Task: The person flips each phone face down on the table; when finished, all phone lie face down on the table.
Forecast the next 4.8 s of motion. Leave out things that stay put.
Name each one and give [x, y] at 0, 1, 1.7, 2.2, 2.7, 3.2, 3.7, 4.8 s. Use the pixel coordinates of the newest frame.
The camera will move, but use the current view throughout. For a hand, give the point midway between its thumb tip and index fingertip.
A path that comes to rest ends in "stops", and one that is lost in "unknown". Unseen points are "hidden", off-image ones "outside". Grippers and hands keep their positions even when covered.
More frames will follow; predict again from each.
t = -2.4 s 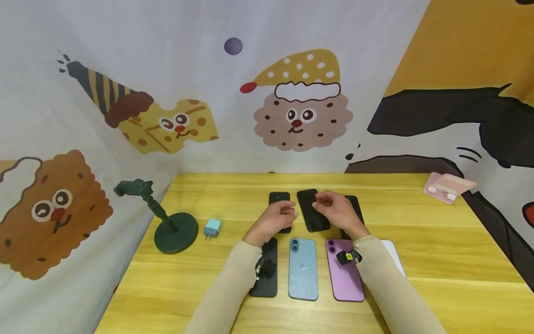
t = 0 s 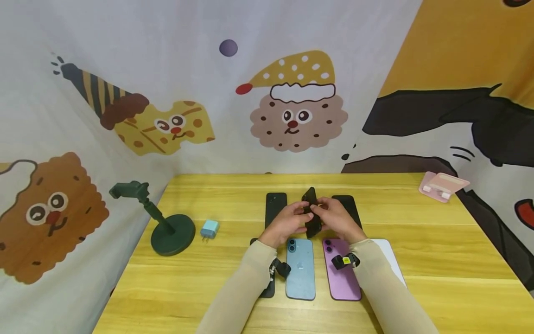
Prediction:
left hand: [314, 209] [306, 205] [301, 206] [302, 211] [300, 211] [302, 202] [318, 205] [341, 213]
right hand: [313, 205] [317, 198] [319, 203] [318, 206] [320, 207] [325, 200] [348, 200] [355, 209]

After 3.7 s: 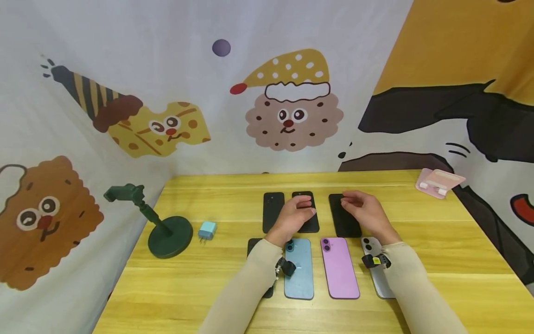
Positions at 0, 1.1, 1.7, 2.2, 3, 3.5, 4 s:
left hand: [315, 204] [339, 211] [338, 209] [346, 207] [344, 208] [341, 205] [339, 204]
right hand: [345, 198] [352, 208] [342, 205] [343, 204] [356, 202] stops

